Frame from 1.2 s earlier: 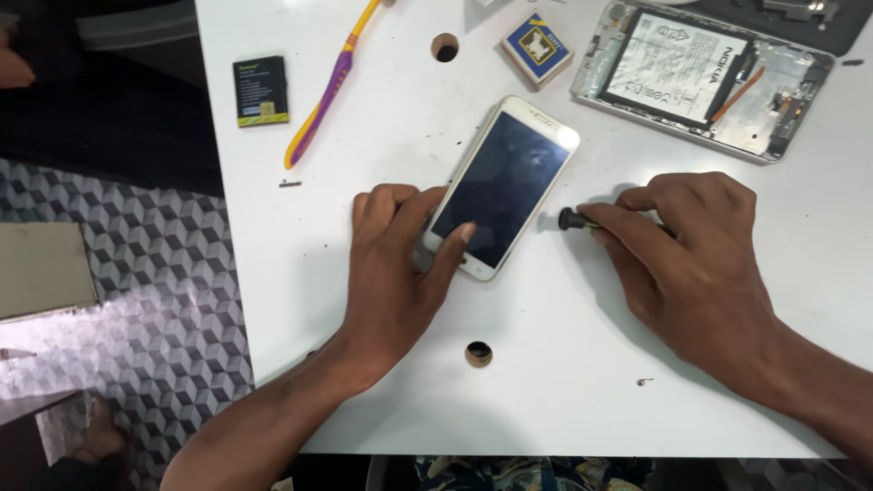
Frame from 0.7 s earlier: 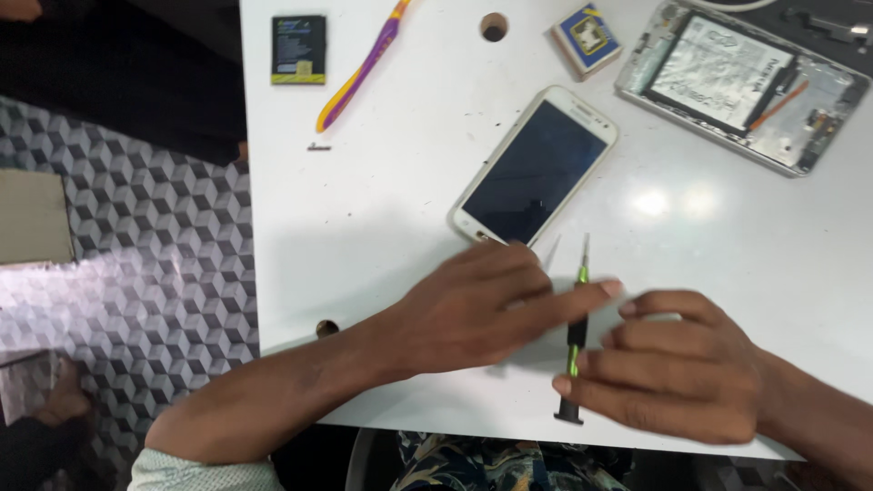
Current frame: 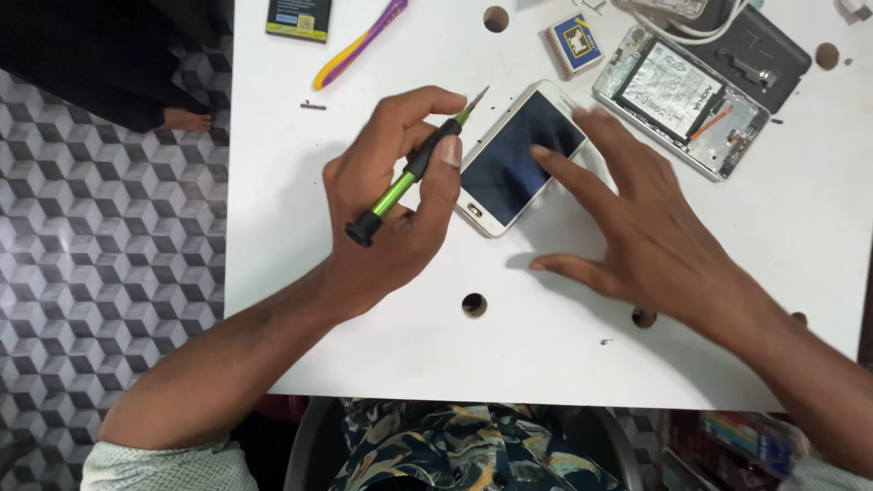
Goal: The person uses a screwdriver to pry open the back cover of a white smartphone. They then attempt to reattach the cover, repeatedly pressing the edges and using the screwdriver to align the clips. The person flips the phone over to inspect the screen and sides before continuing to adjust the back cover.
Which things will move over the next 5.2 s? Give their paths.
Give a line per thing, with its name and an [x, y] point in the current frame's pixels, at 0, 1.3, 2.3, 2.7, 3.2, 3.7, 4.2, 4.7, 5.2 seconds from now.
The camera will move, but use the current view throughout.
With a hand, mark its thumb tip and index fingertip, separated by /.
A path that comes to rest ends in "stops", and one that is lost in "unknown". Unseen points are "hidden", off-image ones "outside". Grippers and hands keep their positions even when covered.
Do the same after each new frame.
green and black screwdriver: [416, 166] [446, 226] [449, 243] [451, 246] [452, 247] [457, 248] stops
left hand: [450, 141]/[449, 110] [485, 201]/[472, 205] [488, 218]/[469, 217] [489, 222]/[470, 222] [488, 222]/[472, 218] [497, 224]/[475, 222] stops
right hand: [538, 278]/[538, 159] [492, 239]/[495, 146] [495, 252]/[492, 158] stops

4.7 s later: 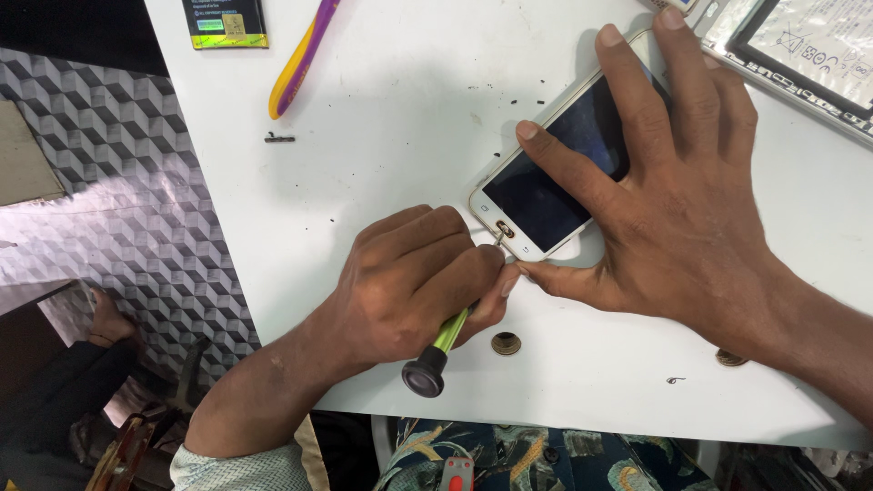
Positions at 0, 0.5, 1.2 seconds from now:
green and black screwdriver: [458, 318] [457, 316] [432, 320]
left hand: [520, 275]/[483, 275] [515, 272]/[479, 277] [489, 260]/[478, 260]

